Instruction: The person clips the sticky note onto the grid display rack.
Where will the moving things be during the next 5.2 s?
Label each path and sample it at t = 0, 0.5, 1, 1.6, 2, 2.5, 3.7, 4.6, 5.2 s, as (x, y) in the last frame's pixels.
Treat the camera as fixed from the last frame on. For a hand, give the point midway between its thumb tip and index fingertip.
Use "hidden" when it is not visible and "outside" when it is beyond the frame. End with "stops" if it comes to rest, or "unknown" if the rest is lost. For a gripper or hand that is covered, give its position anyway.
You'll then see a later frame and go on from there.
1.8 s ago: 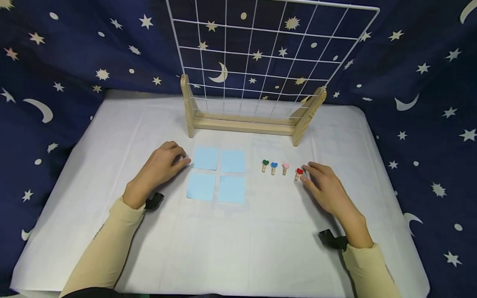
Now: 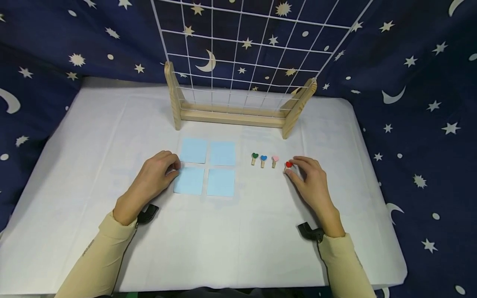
light blue sticky note: (189, 180) (189, 181) (189, 181) (189, 183) (189, 183) (190, 183) (193, 177) (195, 147) (198, 130)
red heart clothespin: (288, 166) (288, 166) (288, 167) (287, 170) (286, 171) (287, 171) (284, 169) (259, 137) (239, 120)
left hand: (185, 171) (184, 172) (186, 173) (188, 173) (188, 174) (189, 174) (191, 167) (192, 139) (197, 122)
right hand: (297, 166) (296, 167) (295, 169) (294, 171) (294, 172) (295, 172) (294, 169) (268, 136) (248, 119)

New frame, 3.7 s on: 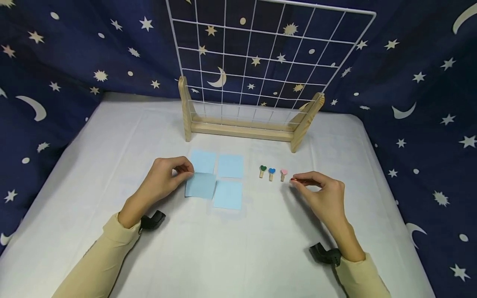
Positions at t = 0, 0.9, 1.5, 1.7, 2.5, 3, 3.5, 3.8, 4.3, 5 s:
light blue sticky note: (200, 185) (204, 156) (208, 140) (208, 134) (209, 120) (209, 115) stops
red heart clothespin: (293, 180) (267, 146) (247, 130) (244, 124) (230, 113) (226, 110) (222, 103) (218, 104) stops
left hand: (199, 176) (201, 147) (207, 132) (207, 127) (206, 113) (206, 105) (204, 103) stops
right hand: (302, 180) (276, 145) (256, 128) (251, 123) (239, 110) (234, 107) (229, 101) (225, 102) stops

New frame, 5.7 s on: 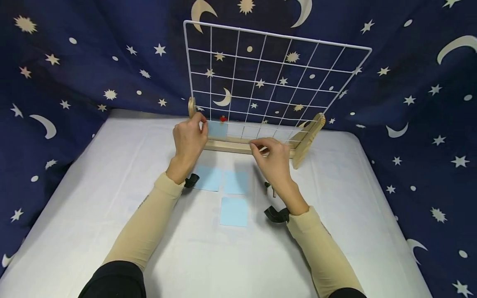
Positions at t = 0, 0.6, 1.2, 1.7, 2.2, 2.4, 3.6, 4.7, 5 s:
light blue sticky note: (216, 129) (231, 133) stops
left hand: (211, 122) (210, 128) (208, 149) (205, 161) (208, 170) (208, 170) (210, 170) (208, 168) (207, 166)
right hand: (259, 144) (304, 178) (301, 183) (299, 185) (296, 186) (296, 188) (297, 190) (296, 195) (298, 196)

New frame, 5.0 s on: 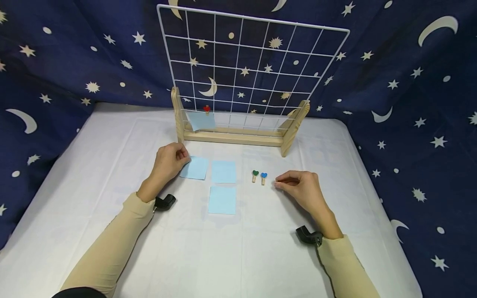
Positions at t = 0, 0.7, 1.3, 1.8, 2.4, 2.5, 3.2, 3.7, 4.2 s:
light blue sticky note: (195, 168) (195, 161) (205, 152) (216, 142) (228, 128) (229, 127) (231, 124) stops
pink heart clothespin: (276, 183) (276, 174) (264, 154) (255, 138) (246, 121) (246, 120) (242, 116) stops
left hand: (194, 158) (194, 150) (203, 141) (218, 133) (228, 121) (228, 120) (229, 117) stops
right hand: (284, 183) (285, 173) (273, 153) (265, 136) (255, 119) (254, 117) (250, 112) stops

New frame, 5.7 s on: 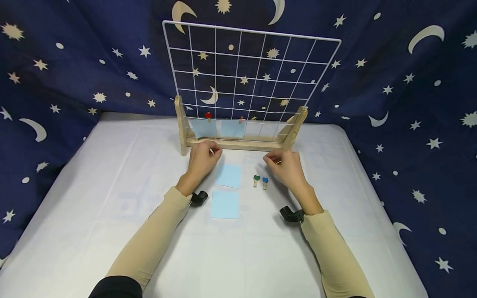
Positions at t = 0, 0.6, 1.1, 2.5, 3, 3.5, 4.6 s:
left hand: (228, 150) (229, 163) (231, 169) (231, 167) stops
right hand: (272, 157) (276, 175) (272, 181) (272, 182) stops

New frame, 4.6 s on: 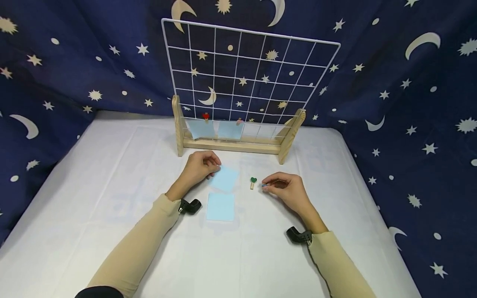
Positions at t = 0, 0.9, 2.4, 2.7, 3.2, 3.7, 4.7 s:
light blue sticky note: (225, 179) (231, 168) (254, 142) (256, 138) (261, 135) stops
blue heart clothespin: (264, 185) (272, 165) (276, 126) (274, 124) (273, 125) stops
left hand: (227, 166) (231, 157) (256, 135) (258, 131) (262, 129) (261, 129) (257, 132)
right hand: (272, 185) (282, 165) (286, 125) (284, 122) (283, 122) (280, 124) (285, 135)

